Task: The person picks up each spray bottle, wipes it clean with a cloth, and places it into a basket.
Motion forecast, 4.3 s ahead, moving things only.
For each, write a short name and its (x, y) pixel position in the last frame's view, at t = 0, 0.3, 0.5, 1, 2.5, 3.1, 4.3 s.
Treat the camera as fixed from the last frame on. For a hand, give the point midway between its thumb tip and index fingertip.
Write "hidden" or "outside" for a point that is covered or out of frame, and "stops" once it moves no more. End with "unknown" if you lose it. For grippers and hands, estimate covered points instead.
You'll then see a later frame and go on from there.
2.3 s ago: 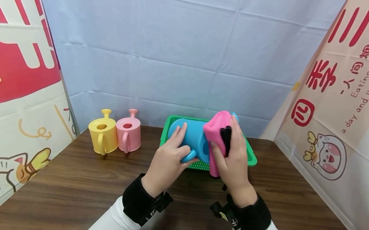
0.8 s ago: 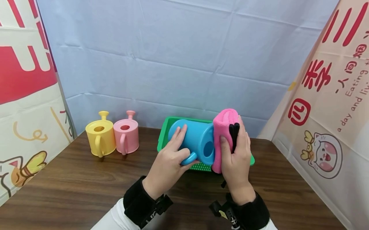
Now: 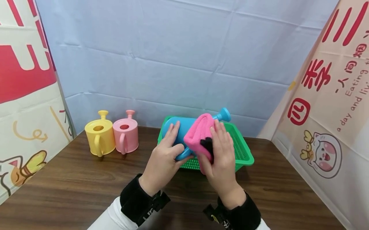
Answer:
blue watering can: (183, 132) (193, 140) (190, 136) (183, 131) (193, 140) (184, 134) (194, 141)
pink cloth with black trim: (200, 135) (221, 134) (212, 133) (198, 136) (220, 134) (200, 135) (222, 134)
right hand: (210, 139) (230, 127) (222, 132) (207, 141) (227, 128) (210, 140) (231, 128)

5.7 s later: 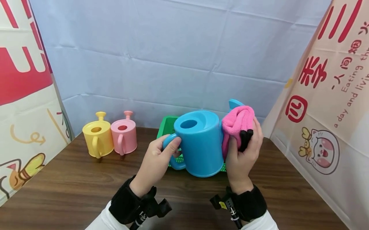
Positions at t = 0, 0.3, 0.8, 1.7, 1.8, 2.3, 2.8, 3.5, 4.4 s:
blue watering can: (200, 143) (193, 139) (191, 139) (186, 136) (187, 138) (190, 140) (187, 138) (191, 132) (191, 132)
pink cloth with black trim: (238, 128) (222, 130) (222, 130) (215, 134) (218, 132) (221, 131) (222, 135) (220, 141) (218, 140)
left hand: (182, 145) (175, 137) (174, 129) (170, 128) (172, 129) (171, 138) (168, 134) (179, 135) (178, 134)
right hand: (245, 127) (230, 133) (231, 131) (223, 133) (227, 131) (229, 132) (228, 134) (230, 130) (227, 128)

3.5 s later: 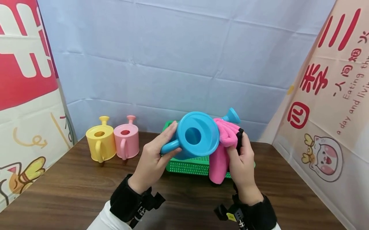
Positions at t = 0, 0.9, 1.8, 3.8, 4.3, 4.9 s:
blue watering can: (195, 136) (195, 136) (202, 149) (192, 151) (208, 160) (203, 144)
pink cloth with black trim: (224, 145) (222, 145) (248, 146) hidden hidden (229, 149)
left hand: (183, 139) (183, 138) (191, 150) (174, 139) (196, 155) (189, 163)
right hand: (233, 134) (231, 133) (257, 127) unknown

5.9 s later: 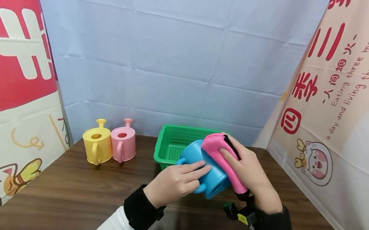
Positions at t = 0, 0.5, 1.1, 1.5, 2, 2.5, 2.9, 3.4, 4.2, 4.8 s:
blue watering can: (206, 169) (201, 163) (203, 173) (202, 172) (202, 171) (205, 177) (207, 175) (205, 177) (206, 176) (205, 180)
pink cloth with black trim: (221, 157) (217, 157) (215, 161) (211, 159) (209, 156) (203, 153) (207, 150) (207, 158) (206, 151) (200, 155)
left hand: (203, 186) (195, 174) (198, 181) (198, 181) (199, 179) (202, 183) (202, 184) (199, 184) (203, 187) (202, 187)
right hand: (224, 142) (220, 148) (216, 154) (215, 151) (214, 148) (209, 148) (213, 148) (211, 159) (211, 149) (206, 155)

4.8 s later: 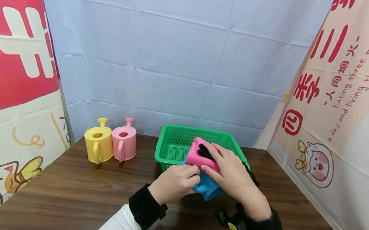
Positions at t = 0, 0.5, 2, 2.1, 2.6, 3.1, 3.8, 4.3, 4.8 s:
pink cloth with black trim: (201, 155) (201, 159) (208, 154) (212, 154) (200, 156) (209, 152) (202, 154) (208, 152) (210, 152)
right hand: (207, 155) (208, 159) (213, 149) (216, 147) (206, 155) (215, 146) (209, 151) (213, 149) (216, 148)

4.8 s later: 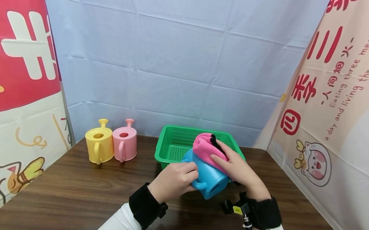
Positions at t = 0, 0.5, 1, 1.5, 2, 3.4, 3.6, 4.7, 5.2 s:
blue watering can: (206, 174) (203, 165) (190, 160) (191, 129) (196, 147) (200, 141) (200, 141) (200, 136) (193, 132)
pink cloth with black trim: (209, 151) (218, 148) (199, 142) (187, 144) (220, 138) (237, 135) (236, 135) (237, 136) (226, 139)
left hand: (203, 185) (199, 178) (189, 151) (179, 144) (181, 148) (190, 152) (190, 150) (188, 150) (188, 147)
right hand: (215, 147) (225, 141) (210, 144) (191, 151) (226, 134) (241, 134) (241, 134) (240, 135) (225, 144)

